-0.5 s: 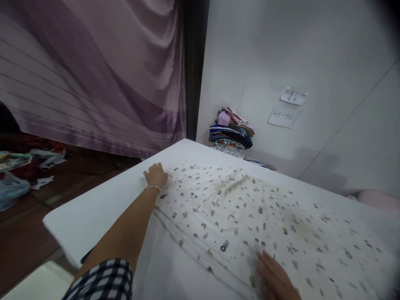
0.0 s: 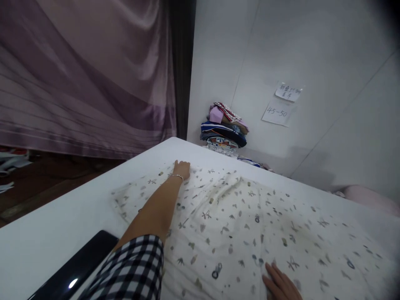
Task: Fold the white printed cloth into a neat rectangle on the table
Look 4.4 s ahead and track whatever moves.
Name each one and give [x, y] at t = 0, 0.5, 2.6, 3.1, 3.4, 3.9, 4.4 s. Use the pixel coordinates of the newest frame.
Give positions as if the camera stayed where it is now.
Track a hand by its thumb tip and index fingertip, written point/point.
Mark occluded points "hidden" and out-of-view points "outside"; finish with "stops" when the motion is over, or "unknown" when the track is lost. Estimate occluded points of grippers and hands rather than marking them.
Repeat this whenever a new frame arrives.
white printed cloth: [272, 242] [269, 246] [261, 235] [263, 237] [260, 237] [256, 235] [258, 235]
left hand: [186, 171]/[190, 165] [178, 222]/[175, 224] [179, 189]/[178, 184] [102, 202]/[103, 203] unknown

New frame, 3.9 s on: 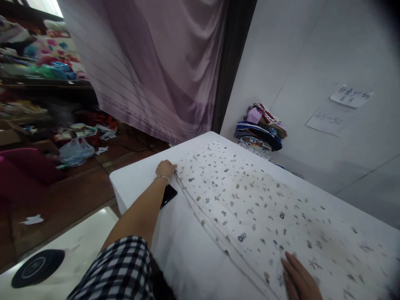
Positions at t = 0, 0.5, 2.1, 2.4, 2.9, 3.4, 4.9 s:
white printed cloth: [278, 227] [280, 227] [273, 224] [272, 224] [271, 224] [270, 227] [271, 228]
left hand: [176, 166]/[172, 167] [177, 168]/[172, 167] [161, 165]/[161, 162] [161, 168]/[161, 165] [161, 166]/[161, 163] [161, 165]/[160, 163] [166, 171]/[162, 175]
right hand: [285, 277]/[279, 259] [285, 280]/[281, 258] [246, 268]/[241, 257] [234, 247]/[230, 244] [222, 231]/[218, 232] [217, 239]/[214, 244] [212, 240]/[209, 240]

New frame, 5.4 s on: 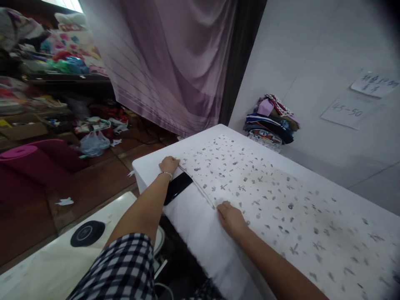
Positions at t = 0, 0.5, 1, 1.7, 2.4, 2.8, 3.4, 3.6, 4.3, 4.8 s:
left hand: [179, 161]/[176, 163] [180, 161]/[174, 161] [179, 159]/[174, 160] [190, 174]/[190, 175] [196, 182]/[201, 183] [185, 166]/[188, 167] [179, 166]/[184, 166] [179, 167]/[183, 167] [187, 189]/[181, 172] [182, 188]/[175, 175]
right hand: [220, 211]/[219, 215] [216, 208]/[215, 208] [216, 206]/[214, 207] [211, 199]/[211, 201] [211, 199]/[210, 203] [209, 199]/[209, 203] [209, 199]/[208, 203] [209, 199]/[208, 203] [206, 202]/[205, 200] [206, 202]/[205, 201]

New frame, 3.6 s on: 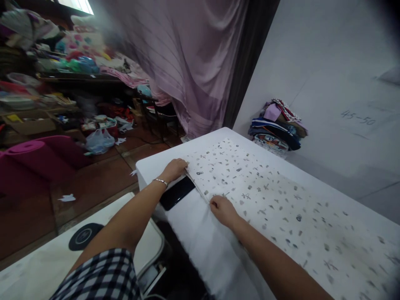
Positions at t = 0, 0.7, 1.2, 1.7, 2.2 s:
black smartphone: [177, 193] [181, 190] [181, 189] [168, 184] [156, 168]
left hand: [183, 170]/[187, 170] [191, 194]/[185, 176] [186, 192]/[179, 179] [174, 185]/[168, 175] [168, 166]/[162, 161]

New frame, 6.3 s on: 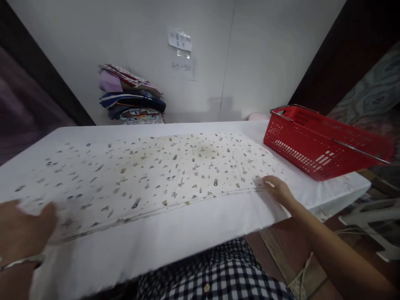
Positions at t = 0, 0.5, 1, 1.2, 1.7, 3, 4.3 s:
right hand: [265, 185]/[262, 182] [241, 188]/[236, 187] [244, 186]/[241, 189] [244, 189]/[242, 192] [261, 191]/[254, 188] [277, 192]/[269, 190] [256, 193]/[251, 193]

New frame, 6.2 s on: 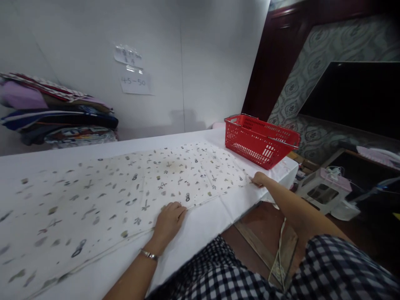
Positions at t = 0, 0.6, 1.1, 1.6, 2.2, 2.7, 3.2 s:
white printed cloth: [112, 198] [112, 198] [111, 203] [111, 208] [111, 200] [112, 202] [111, 204]
left hand: [185, 210]/[186, 214] [187, 212]/[186, 218] [187, 198]/[188, 191] stops

